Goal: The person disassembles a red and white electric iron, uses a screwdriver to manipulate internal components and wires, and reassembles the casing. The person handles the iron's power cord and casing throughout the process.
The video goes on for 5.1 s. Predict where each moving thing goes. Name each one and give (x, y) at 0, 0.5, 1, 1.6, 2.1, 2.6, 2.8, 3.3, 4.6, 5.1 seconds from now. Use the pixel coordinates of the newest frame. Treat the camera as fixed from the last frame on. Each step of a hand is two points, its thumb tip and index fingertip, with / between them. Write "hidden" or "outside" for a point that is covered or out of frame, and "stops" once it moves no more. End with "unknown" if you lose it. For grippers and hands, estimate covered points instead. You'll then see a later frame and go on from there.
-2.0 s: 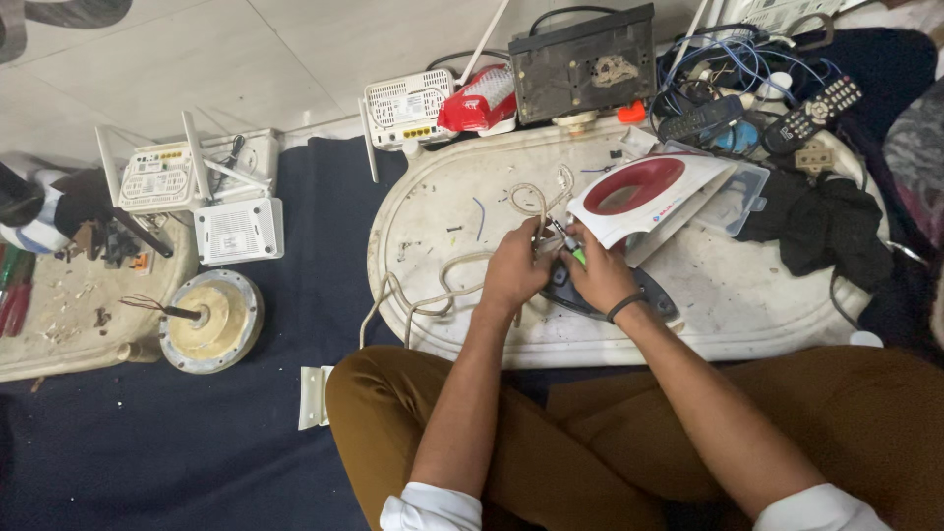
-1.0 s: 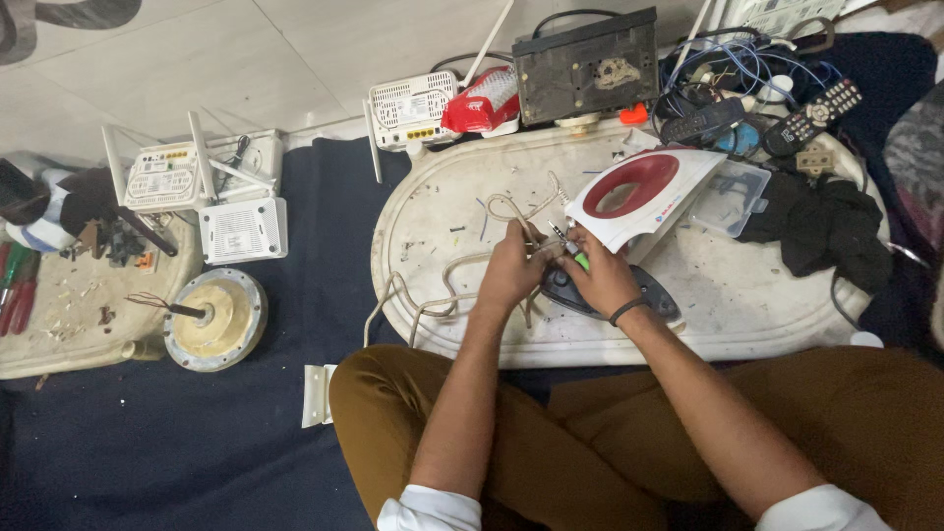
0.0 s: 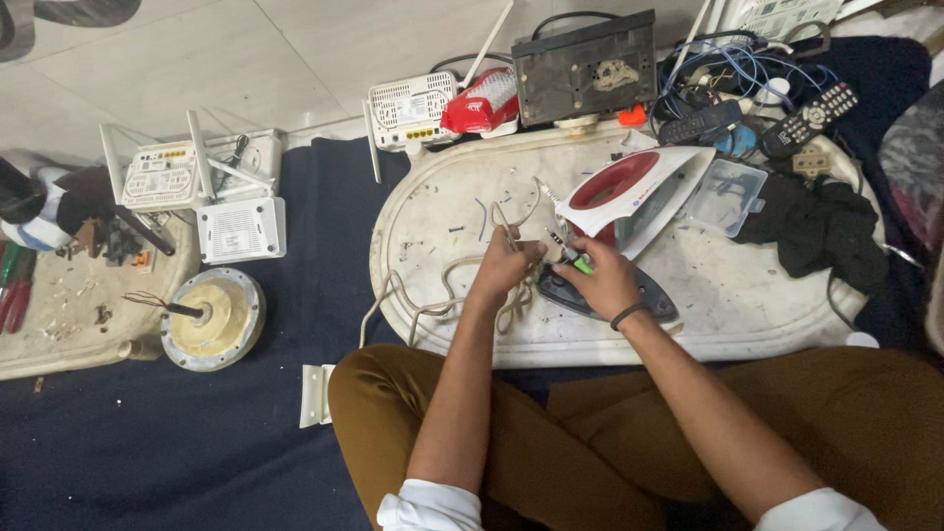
red and white iron casing: (634, 196) (633, 197) (630, 194) (633, 193) (626, 189) (624, 189) (623, 189) (622, 192) (620, 205) (635, 216)
dark iron soleplate base: (614, 296) (614, 296) (614, 296) (614, 296) (605, 294) (596, 290) (598, 289) (609, 289) (604, 301) (626, 334)
green-handled screwdriver: (575, 258) (582, 261) (579, 255) (580, 253) (593, 253) (608, 246) (618, 239) (653, 202) (613, 238) (633, 264)
left hand: (542, 245)/(525, 234) (489, 230)/(482, 206) (544, 258)/(549, 245) (552, 261)/(548, 260) (552, 267)/(546, 262) (548, 245)/(541, 245) (553, 252)/(544, 252) (558, 258)/(549, 257) (537, 221)/(544, 237) (555, 240)/(553, 240)
right hand: (556, 268)/(569, 250) (564, 265)/(575, 247) (562, 260)/(571, 241) (565, 255)/(572, 242) (575, 252)/(579, 245) (589, 240)/(603, 233) (603, 235)/(611, 228) (636, 203)/(638, 172) (632, 219)/(611, 201) (623, 254)/(598, 234)

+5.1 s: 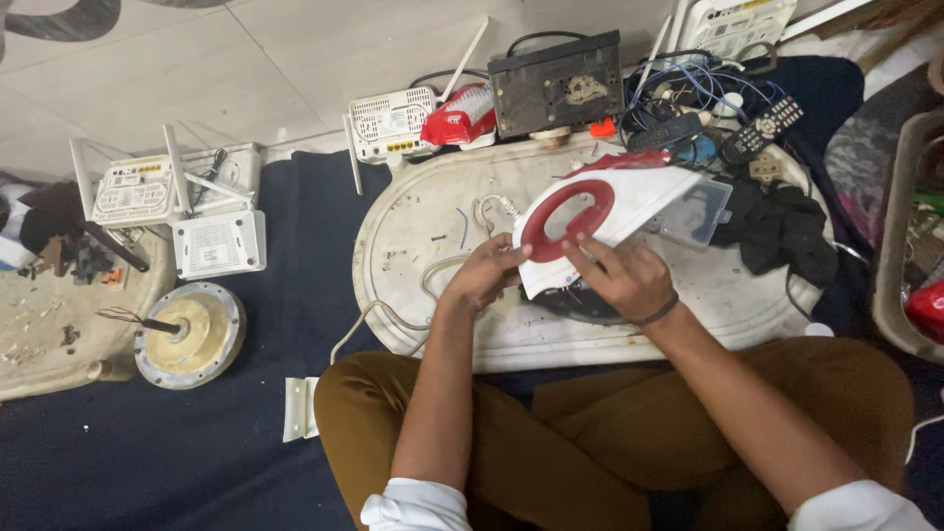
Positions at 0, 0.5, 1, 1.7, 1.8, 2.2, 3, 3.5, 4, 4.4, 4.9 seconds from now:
red and white iron casing: (602, 221) (602, 254) (597, 259) (605, 270) (604, 271) (606, 270) (614, 259) (604, 269) (588, 270) (567, 261) (567, 261)
green-handled screwdriver: (602, 265) (616, 282) (582, 224) (596, 218) (593, 218) (571, 225) (634, 232) (629, 267) (621, 266) (609, 257) (633, 254)
left hand: (527, 247)/(526, 247) (530, 265)/(527, 255) (532, 268)/(531, 254) (544, 280)/(544, 245) (542, 275)/(541, 248) (558, 278)/(545, 257) (560, 303)/(546, 254) (553, 299)/(544, 253) (528, 293)/(522, 262) (514, 281)/(496, 225) (522, 248)/(503, 203)
right hand: (592, 256)/(569, 238) (602, 275)/(596, 246) (582, 245)/(587, 191) (602, 252)/(616, 220) (599, 255)/(612, 221) (592, 238)/(590, 214) (619, 247)/(638, 211) (621, 271)/(642, 233) (597, 279)/(614, 239) (587, 272)/(585, 235) (621, 252)/(620, 257)

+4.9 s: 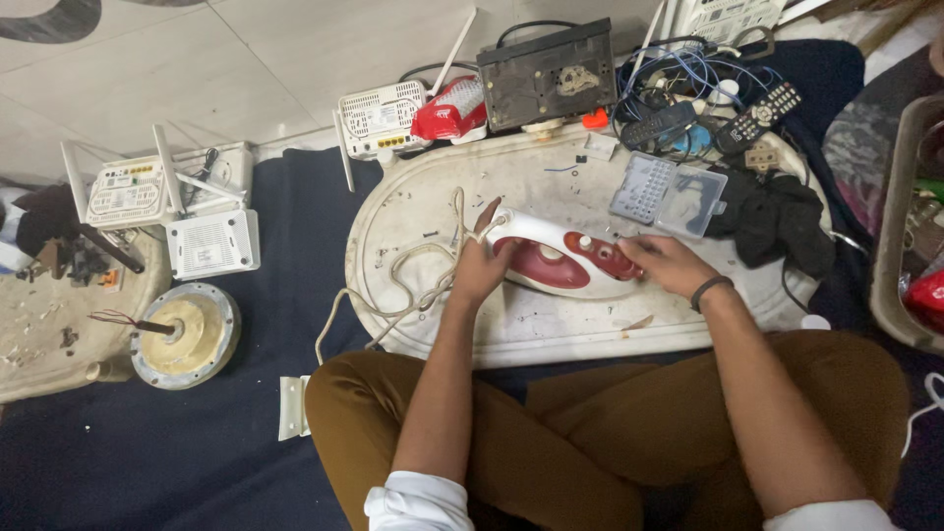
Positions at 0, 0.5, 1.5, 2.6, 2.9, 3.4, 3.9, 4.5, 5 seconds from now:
red and white iron casing: (563, 255) (555, 248) (560, 248) (545, 224) (542, 221) (539, 217) (543, 213) (552, 204) (550, 202)
dark iron soleplate base: hidden hidden (553, 286) (558, 279) (554, 278) (552, 266) (555, 259) (562, 248) (564, 240)
green-handled screwdriver: (631, 246) (632, 263) (640, 259) (635, 259) (627, 254) (641, 250) (645, 251) (645, 243) (661, 231)
left hand: (517, 243)/(497, 197) (518, 236)/(481, 201) (499, 242)/(506, 242) (488, 219)/(477, 216) (484, 219)/(471, 215) (483, 218)/(480, 216) (497, 220)/(484, 224) (533, 261)/(514, 197) (533, 253)/(511, 197)
right hand: (619, 244)/(619, 249) (596, 288)/(600, 256) (604, 287)/(614, 251) (605, 301)/(626, 201) (604, 298)/(636, 203) (618, 272)/(623, 210) (621, 260)/(618, 216) (621, 253)/(629, 212) (643, 237)/(656, 216)

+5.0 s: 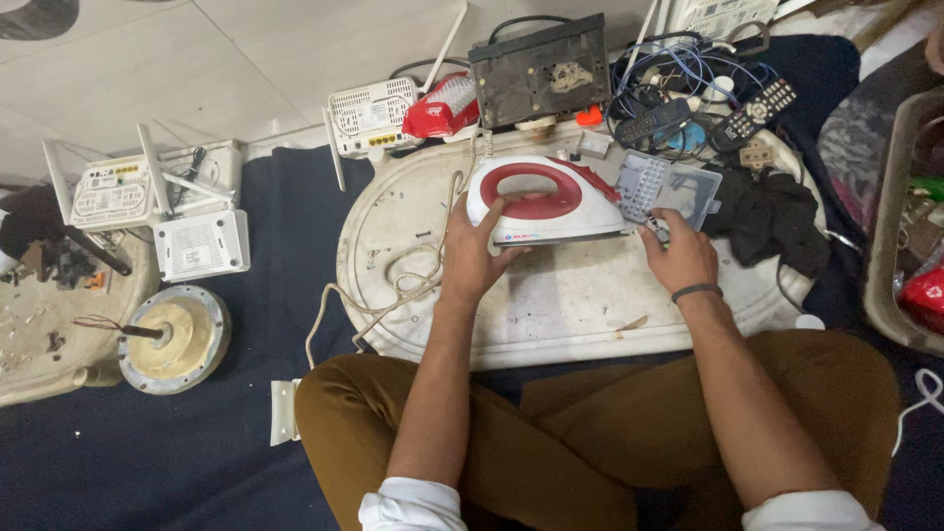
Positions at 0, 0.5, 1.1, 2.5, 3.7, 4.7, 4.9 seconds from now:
red and white iron casing: (544, 199) (547, 203) (543, 214) (540, 228) (532, 195) (553, 208) (552, 210)
dark iron soleplate base: (558, 239) (560, 249) (564, 258) (560, 278) (523, 239) (556, 254) (555, 255)
green-handled screwdriver: (656, 227) (639, 241) (629, 248) (608, 264) (589, 266) (601, 263) (603, 263)
left hand: (528, 251)/(505, 195) (523, 258)/(507, 201) (541, 267)/(536, 206) (531, 260)/(549, 219) (506, 244)/(500, 224) (557, 263)/(523, 203) (558, 265)/(525, 196)
right hand: (639, 234)/(652, 212) (610, 250)/(625, 212) (605, 270)/(615, 229) (597, 280)/(612, 256) (549, 287)/(564, 230) (559, 268)/(581, 210) (565, 268)/(581, 212)

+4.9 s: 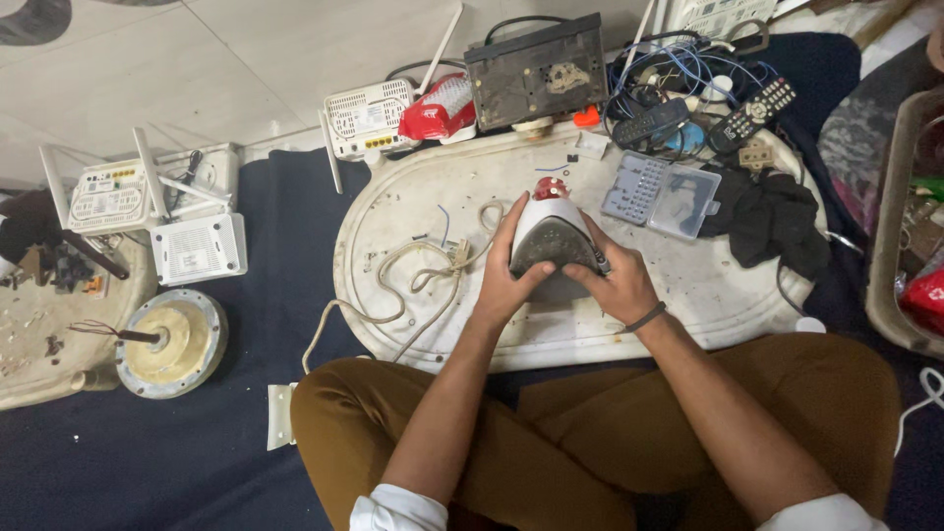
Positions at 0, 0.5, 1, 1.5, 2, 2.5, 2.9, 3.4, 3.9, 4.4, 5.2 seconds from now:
red and white iron casing: (552, 211) (553, 220) (556, 225) (556, 228) (546, 221) (514, 177) (564, 292) (554, 289) (556, 289) (555, 294) (539, 226)
dark iron soleplate base: (555, 257) (560, 265) (563, 267) (564, 263) (554, 263) (535, 241) (563, 208) (545, 209) (549, 211) (550, 205) (558, 279)
green-handled screwdriver: (603, 264) (607, 266) (612, 267) (611, 267) (602, 261) (598, 261) (619, 254) (616, 269) (615, 268) (613, 257) (640, 233)
left hand: (557, 267)/(524, 196) (560, 272)/(529, 197) (563, 278)/(531, 199) (569, 277)/(533, 196) (555, 270)/(518, 195) (512, 228)/(501, 199) (541, 235)/(511, 193) (512, 214)/(513, 208) (516, 215)/(510, 209) (527, 228)/(502, 184) (517, 267)/(535, 206)
right hand: (565, 269)/(581, 213) (573, 274)/(585, 217) (568, 289)/(585, 215) (570, 279)/(581, 222) (560, 292)/(576, 220) (561, 280)/(566, 239) (588, 244)/(581, 247) (593, 238)/(582, 257) (589, 243)/(585, 257) (586, 257)/(577, 249) (613, 221)/(609, 218)

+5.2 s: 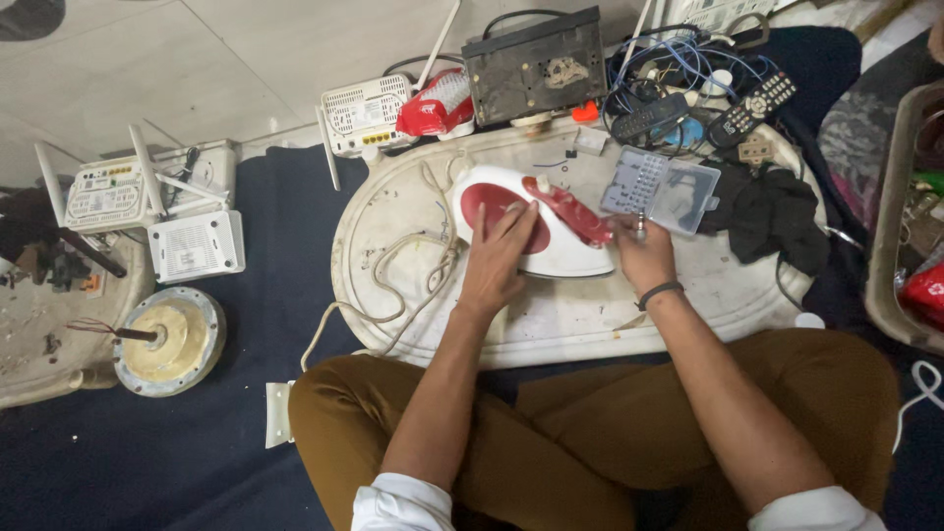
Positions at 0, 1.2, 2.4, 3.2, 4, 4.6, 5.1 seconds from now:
red and white iron casing: (538, 223) (544, 240) (521, 244) (521, 247) (576, 260) (559, 265) (535, 262)
dark iron soleplate base: (558, 276) (567, 282) hidden hidden hidden (556, 298) hidden
green-handled screwdriver: (640, 230) (618, 242) (616, 252) (618, 256) (651, 226) (639, 224) (580, 230)
left hand: (516, 264)/(535, 202) (560, 288)/(575, 226) (589, 272)/(588, 225) (588, 272)/(588, 232) (570, 260)/(574, 225) (408, 240)/(413, 218) (402, 257)/(408, 251)
right hand: (613, 218)/(609, 215) (592, 274)/(591, 219) (596, 277)/(593, 249) (602, 271)/(595, 257) (628, 223)/(630, 241) (621, 227)/(627, 248) (553, 223)/(561, 213)

